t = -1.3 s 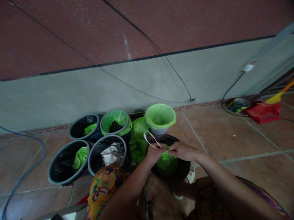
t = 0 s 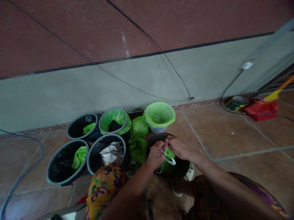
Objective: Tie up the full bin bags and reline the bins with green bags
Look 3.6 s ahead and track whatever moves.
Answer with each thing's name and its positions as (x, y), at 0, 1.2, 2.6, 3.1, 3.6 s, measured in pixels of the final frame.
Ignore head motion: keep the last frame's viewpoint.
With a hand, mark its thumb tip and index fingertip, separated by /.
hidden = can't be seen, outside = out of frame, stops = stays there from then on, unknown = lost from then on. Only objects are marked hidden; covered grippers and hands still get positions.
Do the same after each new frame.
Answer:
left hand: (166, 148)/(166, 150) (163, 148)/(164, 151) (167, 146)/(166, 152) (162, 141)/(162, 142) (163, 148)/(165, 149)
right hand: (169, 147)/(167, 148) (179, 134)/(175, 136) (164, 145)/(158, 139) (164, 144)/(165, 146) (167, 148)/(165, 149)

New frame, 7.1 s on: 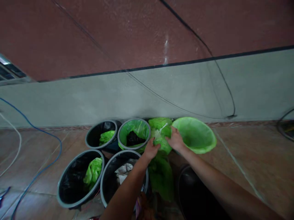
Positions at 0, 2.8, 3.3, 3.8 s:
full green bin bag with white drawstring: (162, 138) (162, 132) stops
empty green bin liner: hidden hidden (232, 213) (216, 202)
left hand: (160, 145)/(156, 138) (205, 180)/(190, 141) (197, 163)/(199, 167) (159, 163)/(158, 161)

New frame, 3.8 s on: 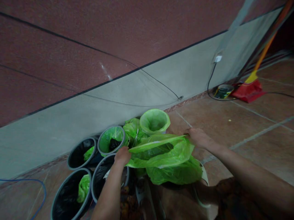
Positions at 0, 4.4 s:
empty green bin liner: (165, 159) (170, 165)
left hand: (129, 153)/(130, 152) (146, 153)/(147, 154)
right hand: (187, 136)/(185, 138) (175, 140)/(176, 142)

